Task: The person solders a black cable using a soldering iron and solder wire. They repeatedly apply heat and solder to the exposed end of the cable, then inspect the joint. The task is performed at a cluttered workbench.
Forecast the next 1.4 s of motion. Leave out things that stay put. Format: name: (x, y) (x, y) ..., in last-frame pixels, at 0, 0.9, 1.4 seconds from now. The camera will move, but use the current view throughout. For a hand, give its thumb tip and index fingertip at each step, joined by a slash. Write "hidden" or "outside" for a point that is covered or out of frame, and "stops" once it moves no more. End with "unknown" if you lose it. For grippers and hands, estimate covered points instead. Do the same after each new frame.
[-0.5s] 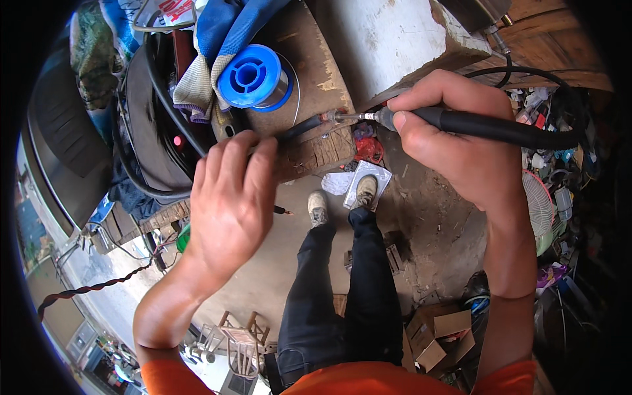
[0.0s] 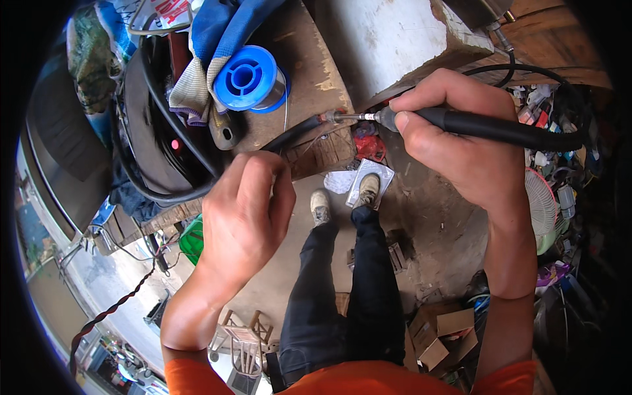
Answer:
black soldering iron: (452, 120) (450, 108) (453, 112)
thin silver solder wire: (298, 156) (301, 145) (305, 140)
left hand: (282, 179)/(280, 174) (288, 157)/(284, 151) (296, 151)/(290, 147)
right hand: (402, 123)/(396, 111) (405, 109)/(398, 101) (401, 115)/(394, 104)

